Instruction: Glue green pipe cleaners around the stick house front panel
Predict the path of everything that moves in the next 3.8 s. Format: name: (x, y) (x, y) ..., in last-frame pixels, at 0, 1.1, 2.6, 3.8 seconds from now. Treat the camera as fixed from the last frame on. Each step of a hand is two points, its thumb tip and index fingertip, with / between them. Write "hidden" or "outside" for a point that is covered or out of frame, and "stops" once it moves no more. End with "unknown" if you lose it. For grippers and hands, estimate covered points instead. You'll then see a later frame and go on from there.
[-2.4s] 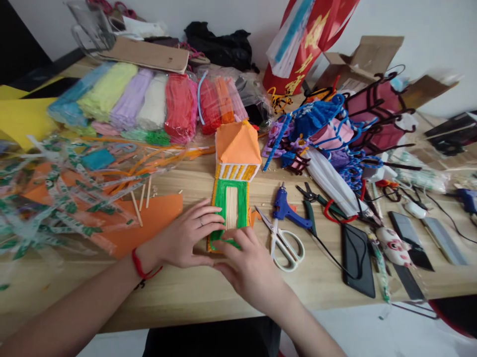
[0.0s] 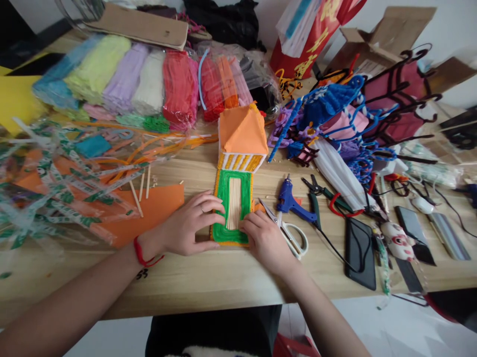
left hand: (218, 244)/(225, 227) (224, 249)/(235, 250) (228, 251)/(235, 250) (219, 235)/(230, 227)
right hand: (252, 229)/(239, 234) (243, 228)/(238, 232) (243, 256)/(229, 244) (242, 256)/(231, 251)

